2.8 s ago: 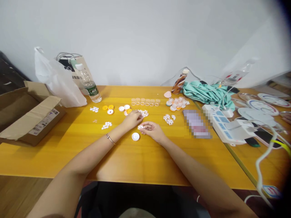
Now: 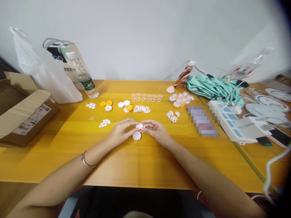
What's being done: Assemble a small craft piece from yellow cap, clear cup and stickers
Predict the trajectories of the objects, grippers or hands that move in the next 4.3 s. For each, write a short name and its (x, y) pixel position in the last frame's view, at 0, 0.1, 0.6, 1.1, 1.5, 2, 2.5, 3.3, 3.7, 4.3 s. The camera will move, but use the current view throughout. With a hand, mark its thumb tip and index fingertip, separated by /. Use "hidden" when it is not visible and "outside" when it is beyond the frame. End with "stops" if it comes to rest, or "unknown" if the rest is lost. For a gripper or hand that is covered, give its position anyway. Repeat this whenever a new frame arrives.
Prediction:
yellow cap with white top: (137, 136) (137, 136) (137, 136) (137, 136) (137, 136) (137, 136) (137, 136) (139, 130) stops
left hand: (138, 130)/(141, 124) (137, 130)/(142, 124) (137, 130)/(142, 125) (137, 131)/(141, 123) (137, 130)/(140, 128) (138, 125)/(139, 125) (138, 128)/(139, 123) (137, 127)/(139, 124) (139, 130)/(140, 129) (139, 130)/(140, 131)
right hand: (142, 130)/(141, 124) (142, 130)/(141, 123) (142, 131)/(140, 126) (142, 131)/(140, 128) (143, 132)/(140, 130) (142, 129)/(140, 124) (140, 131)/(140, 128) (138, 133)/(138, 126) stops

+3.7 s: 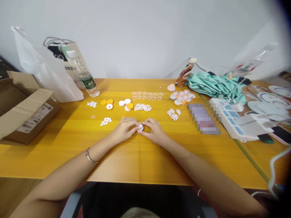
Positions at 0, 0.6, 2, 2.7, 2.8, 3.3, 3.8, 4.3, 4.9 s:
yellow cap with white top: (140, 128) (140, 129) (144, 131) (142, 133) (142, 133) (142, 133) (141, 134) (140, 137) (140, 130)
small clear plastic cup: (134, 96) (134, 96) (134, 108) (140, 124) (140, 124) (139, 125) (139, 128) (139, 128) (138, 125)
left hand: (140, 128)/(141, 127) (140, 128)/(141, 128) (132, 107)/(131, 98) (137, 127)/(139, 117) (138, 127)/(139, 119) (138, 128)/(136, 123) (139, 131)/(135, 125) (137, 128)/(137, 123) (140, 126)/(134, 122)
right hand: (138, 132)/(138, 125) (139, 132)/(138, 125) (148, 131)/(140, 122) (145, 131)/(144, 127) (144, 132)/(144, 127) (142, 132)/(144, 128) (142, 136)/(144, 130) (144, 133)/(140, 128) (138, 131)/(143, 127)

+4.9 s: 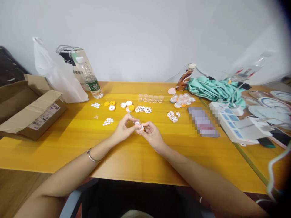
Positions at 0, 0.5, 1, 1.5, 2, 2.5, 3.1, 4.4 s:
left hand: (140, 126)/(135, 122) (139, 126)/(140, 116) (139, 123)/(140, 117) (139, 126)/(140, 118) (138, 125)/(141, 119) (139, 126)/(136, 120) (135, 121)/(141, 117) (139, 130)/(141, 126)
right hand: (138, 131)/(142, 127) (138, 131)/(137, 124) (138, 130)/(138, 124) (138, 131)/(138, 124) (139, 131)/(137, 127) (137, 133)/(138, 125) (140, 129)/(136, 125) (136, 133)/(138, 128)

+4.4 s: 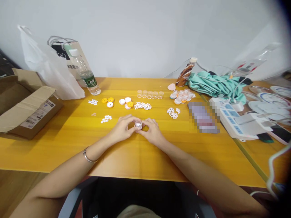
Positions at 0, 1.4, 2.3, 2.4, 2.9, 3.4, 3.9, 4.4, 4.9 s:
small clear plastic cup: (138, 124) (144, 118) (144, 123) (145, 124) (145, 125) (146, 124) (143, 116) (138, 123) (138, 122)
white cartoon sticker: (138, 125) (144, 119) (144, 123) (145, 124) (145, 125) (145, 124) (143, 118) (138, 123) (138, 123)
left hand: (139, 127)/(141, 122) (138, 126)/(140, 117) (142, 127)/(141, 124) (141, 127)/(141, 125) (140, 126)/(144, 127) (141, 127)/(143, 126) (137, 121)/(135, 117) (140, 126)/(135, 119) (137, 123)/(140, 115)
right hand: (136, 130)/(137, 124) (138, 125)/(139, 123) (145, 121)/(145, 119) (146, 121)/(145, 120) (148, 124)/(144, 121) (147, 124)/(142, 117) (140, 126)/(137, 123) (136, 132)/(135, 129) (137, 131)/(135, 129)

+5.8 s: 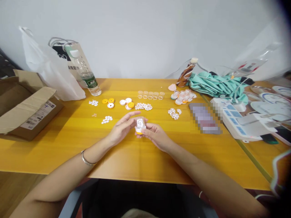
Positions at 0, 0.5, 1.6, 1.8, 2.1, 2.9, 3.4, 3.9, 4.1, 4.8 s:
left hand: (135, 120)/(140, 115) (139, 123)/(142, 117) (139, 122)/(144, 121) (138, 121)/(143, 119) (138, 121)/(142, 118) (139, 122)/(143, 118) (138, 125)/(146, 122) (137, 124)/(143, 120) stops

